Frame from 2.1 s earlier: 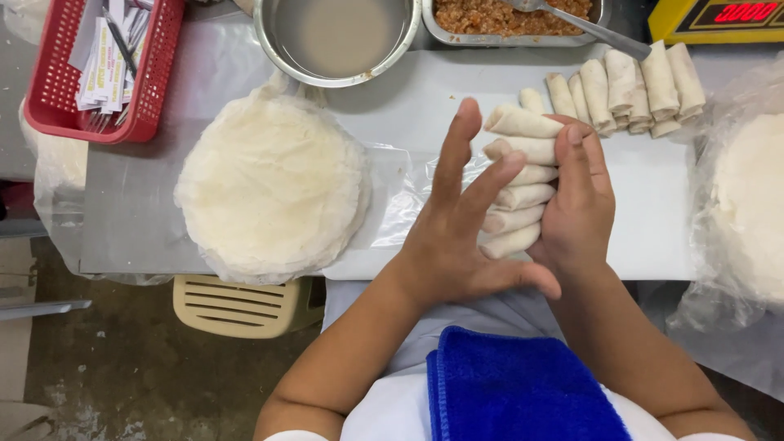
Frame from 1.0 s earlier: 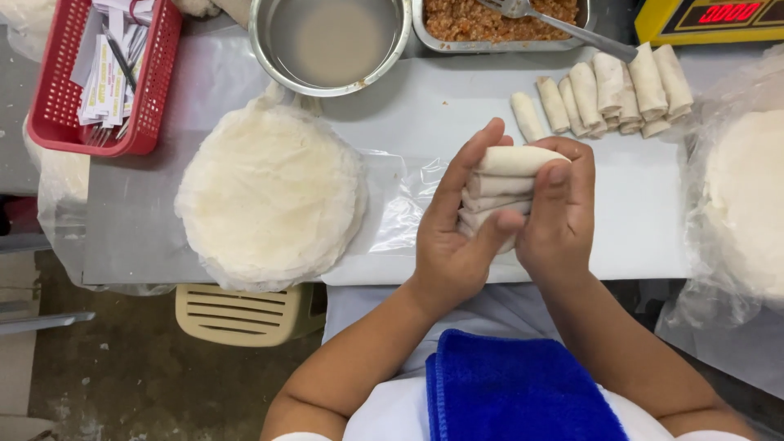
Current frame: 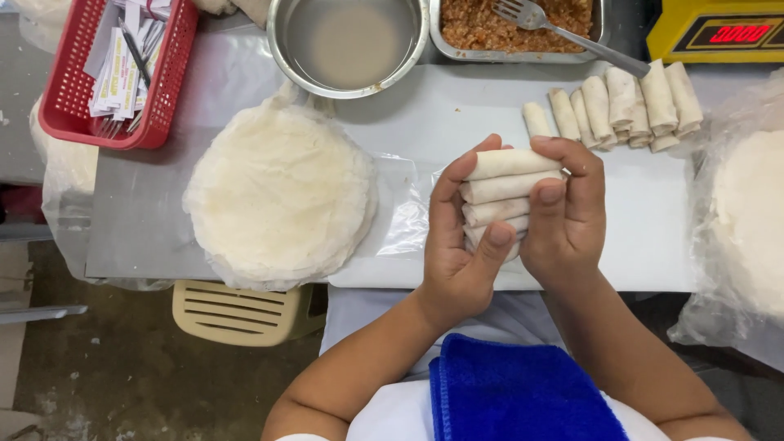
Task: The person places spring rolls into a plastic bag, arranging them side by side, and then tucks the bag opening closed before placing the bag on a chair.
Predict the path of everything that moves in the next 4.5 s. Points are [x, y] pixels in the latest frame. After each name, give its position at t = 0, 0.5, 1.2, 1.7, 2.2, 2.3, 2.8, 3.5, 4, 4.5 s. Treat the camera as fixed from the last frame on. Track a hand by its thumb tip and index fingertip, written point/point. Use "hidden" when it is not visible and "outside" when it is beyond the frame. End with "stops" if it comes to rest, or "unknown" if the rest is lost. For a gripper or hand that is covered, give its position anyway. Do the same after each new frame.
bunch of six spring rolls: [505, 198] [440, 164] [338, 10] [348, 35] [357, 19] [358, 23] [404, 49] [636, 153] [587, 214] [536, 212]
clear plastic bag: [405, 208] [405, 208] [405, 208] [405, 208] [405, 208] [405, 208] [447, 203] [452, 178] [446, 177] [446, 171]
left hand: [502, 229]/[480, 161] [402, 175]/[402, 132] [292, 196]/[305, 169] [305, 239]/[320, 231] [376, 245]/[379, 234] [433, 245]/[435, 234] [464, 212]/[462, 203] [506, 185]/[496, 177] [473, 223]/[487, 231] [496, 225]/[493, 219]
right hand: [551, 186]/[542, 147] [469, 137]/[470, 97] outside [324, 27]/outside outside outside outside/[508, 25] [661, 113]/[617, 140] [610, 171]/[588, 191] [558, 175]/[546, 171]

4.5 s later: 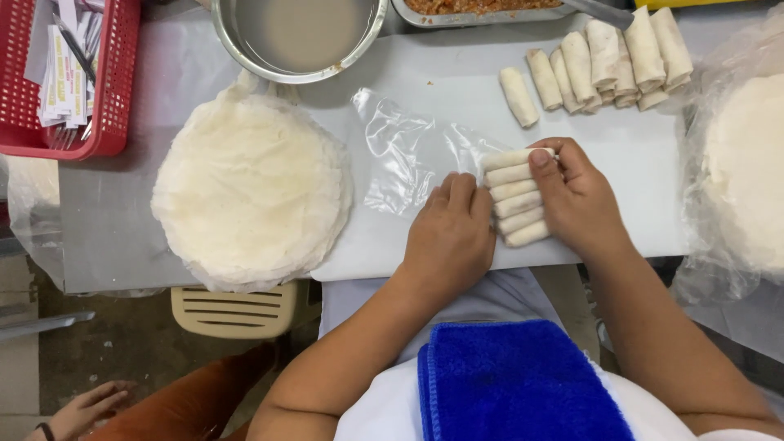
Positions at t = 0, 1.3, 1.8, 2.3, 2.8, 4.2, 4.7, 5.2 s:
bunch of six spring rolls: [518, 196] [479, 196] [455, 209] [445, 180] [456, 183] [441, 144] [441, 121] [441, 126]
clear plastic bag: [423, 159] [435, 151] [430, 137] [436, 132] [452, 135] [436, 132] [438, 121] [437, 125]
left hand: [477, 213]/[474, 206] [459, 229]/[455, 235] [435, 241]/[442, 225] [485, 202]/[479, 191] [427, 235]/[422, 210] [456, 184]/[469, 152] [460, 236]/[466, 205] [456, 226]/[463, 206]
right hand: [538, 155]/[526, 151] [465, 249]/[508, 180] [511, 206]/[518, 193] [498, 200]/[500, 203] [459, 239]/[481, 183] [502, 195]/[490, 162] [430, 165]/[461, 115] [427, 156]/[459, 103]

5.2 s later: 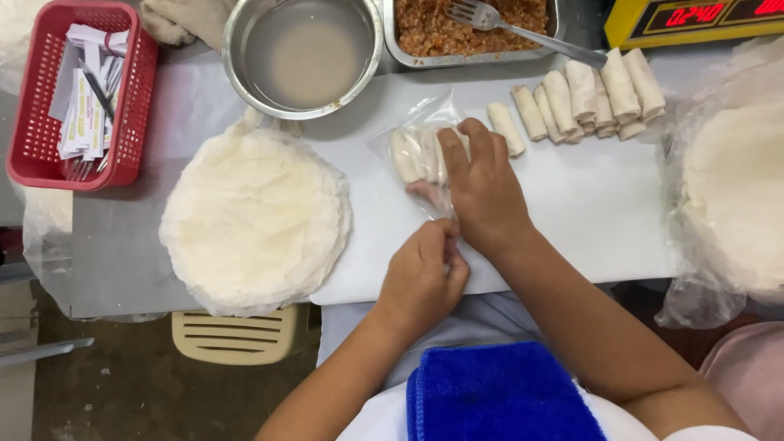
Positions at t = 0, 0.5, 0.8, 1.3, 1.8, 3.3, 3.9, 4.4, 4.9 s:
bunch of six spring rolls: [429, 154] [424, 148] [422, 136] [423, 126] [427, 133] [421, 163] stops
clear plastic bag: [426, 153] [424, 150] [423, 147] [425, 145] [435, 158] [442, 182] [450, 189] stops
left hand: [447, 247]/[452, 228] [450, 187]/[440, 152] [448, 164]/[445, 154] [442, 156]/[450, 146] [431, 229]/[447, 202] [375, 165]/[392, 156] [385, 170]/[388, 146] [392, 163]/[390, 147] [401, 156]/[400, 136]
right hand: [418, 181]/[446, 133] [471, 206]/[465, 171] [463, 213]/[454, 179] [460, 216]/[455, 181] [462, 251]/[449, 235] [432, 201]/[413, 186] [461, 232]/[424, 225] [473, 229]/[435, 209] [466, 211]/[444, 183]

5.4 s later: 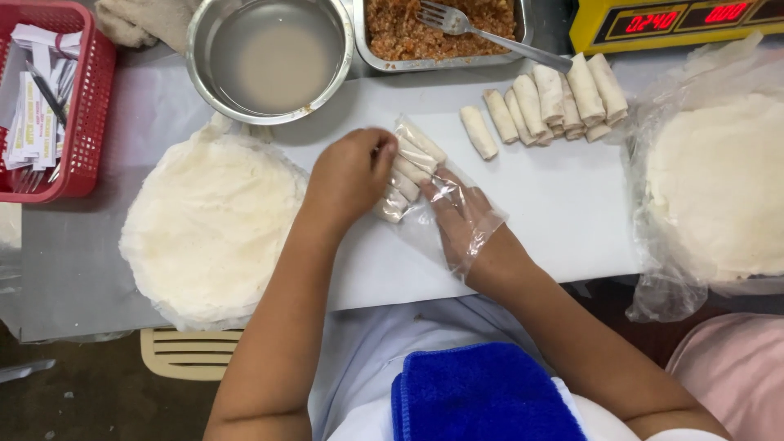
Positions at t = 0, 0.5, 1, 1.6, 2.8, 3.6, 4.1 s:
bunch of six spring rolls: [407, 169] [407, 169] [408, 169] [401, 175] [404, 183] [431, 169] [392, 183]
clear plastic bag: [435, 200] [450, 208] [437, 196] [429, 200] [433, 213] [445, 221] [439, 229]
left hand: [388, 150]/[391, 142] [437, 159]/[437, 142] [394, 171]/[387, 139] [378, 202]/[357, 152] [363, 176]/[363, 162] [430, 177]/[431, 142] [471, 221]/[463, 155]
right hand: [440, 219]/[421, 183] [446, 244]/[448, 199] [456, 240]/[427, 219] [442, 229]/[422, 218] [443, 244]/[408, 226] [425, 272]/[414, 228] [546, 272]/[523, 241]

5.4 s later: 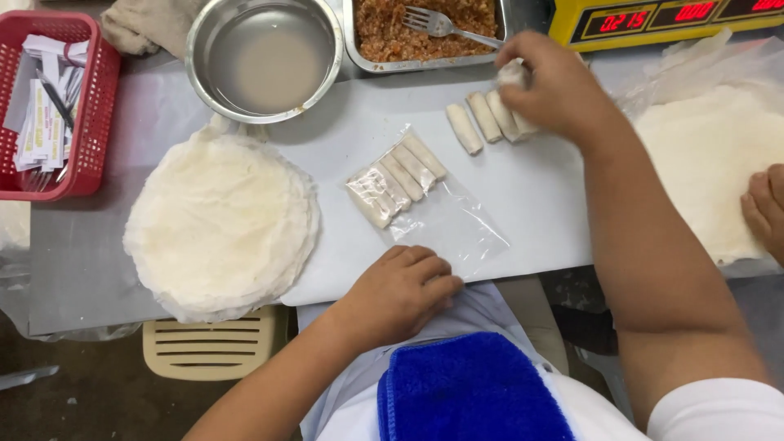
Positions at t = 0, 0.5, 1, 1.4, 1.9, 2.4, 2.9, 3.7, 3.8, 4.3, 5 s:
spring roll: [511, 76] [511, 191] [506, 182] [493, 207] [499, 212] [481, 220] hidden hidden hidden hidden [491, 222]
spring roll: hidden [530, 189] [560, 179] [510, 193] [511, 204] [493, 211] [501, 224] hidden hidden hidden [502, 221]
spring roll: [464, 127] [464, 127] [464, 127] [464, 127] [464, 127] [488, 163] [509, 214] [514, 222] [516, 224] [519, 220] [513, 217]
spring roll: [484, 116] [484, 116] [484, 116] [484, 116] [484, 116] [484, 116] [483, 116] [518, 198] [525, 210] stops
spring roll: [502, 114] [502, 114] [502, 114] [502, 114] [502, 114] [502, 114] [502, 114] [502, 114] [502, 114] [517, 161] [536, 185]
spring roll: hidden [522, 115] [522, 115] [522, 115] [522, 115] [522, 115] [522, 115] [522, 115] [522, 115] [528, 148] [565, 175]
spring roll: hidden [526, 93] [526, 93] [526, 93] [526, 93] [526, 93] [526, 93] [526, 93] [526, 93] [531, 132] [569, 157]
left hand: [442, 293]/[455, 283] [535, 195]/[504, 151] [515, 180]/[507, 150] [482, 183]/[479, 176] [524, 243]/[508, 167] [504, 231]/[480, 177] [526, 232]/[498, 178] [532, 238]/[509, 174] [534, 238]/[518, 174] [541, 229]/[512, 170] [526, 175]/[528, 159]
right hand: [513, 88]/[499, 70] [525, 198]/[515, 159] [555, 194]/[563, 171] [513, 207]/[516, 191] [528, 188]/[519, 183] [495, 175]/[501, 161] [494, 147]/[507, 133] [529, 210]/[529, 200] [535, 191]/[532, 188] [533, 170]/[545, 166] [589, 188]/[582, 181]

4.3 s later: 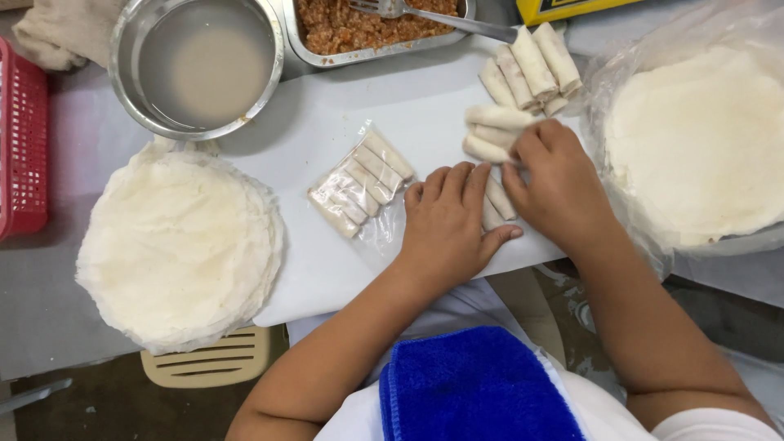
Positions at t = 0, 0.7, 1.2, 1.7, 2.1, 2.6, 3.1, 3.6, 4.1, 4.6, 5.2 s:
bunch of six spring rolls: [360, 183] [360, 183] [360, 183] [360, 183] [360, 183] [360, 183] [360, 183] [360, 183] [352, 174] [315, 136] [304, 150]
clear plastic bag: [374, 206] [374, 206] [374, 206] [374, 206] [374, 206] [374, 206] [374, 206] [374, 206] [396, 220] [347, 170] [338, 176]
spring roll: [491, 216] [485, 212] [485, 212] [490, 218] [488, 217] [488, 217] [483, 204] [481, 201] [482, 203] [471, 195] [466, 208]
spring roll: [500, 198] [499, 201] [499, 201] [503, 206] [505, 204] [505, 204] [505, 204] [498, 194] [494, 194] [476, 186] [461, 201]
spring roll: [486, 149] [509, 175] [515, 188] [514, 194] [517, 195] [517, 195] [517, 195] [507, 183] [498, 179] [489, 173] [462, 183]
spring roll: [496, 135] [538, 162] [556, 166] [556, 166] [547, 157] [554, 147] [527, 178] [523, 177] [507, 169] [499, 161] [466, 169]
spring roll: [499, 118] [541, 141] [561, 146] [561, 146] [554, 133] [578, 121] [562, 139] stops
left hand: [514, 226]/[480, 163] [497, 165]/[498, 147] [491, 154]/[496, 145] [514, 243]/[507, 171] [519, 160]/[517, 128] [508, 154]/[533, 115] [468, 204]/[482, 156] [450, 227]/[441, 179] [409, 196]/[412, 174] [350, 176]/[330, 131] [374, 261]/[377, 231]
right hand: [504, 158]/[517, 152] [565, 172]/[558, 166] [518, 197]/[521, 185] [534, 191]/[522, 176] [566, 151]/[567, 128] [552, 164]/[563, 148] [531, 191]/[532, 175] [519, 191]/[520, 162] [457, 233]/[490, 158] [436, 237]/[471, 156] [445, 251]/[462, 175]

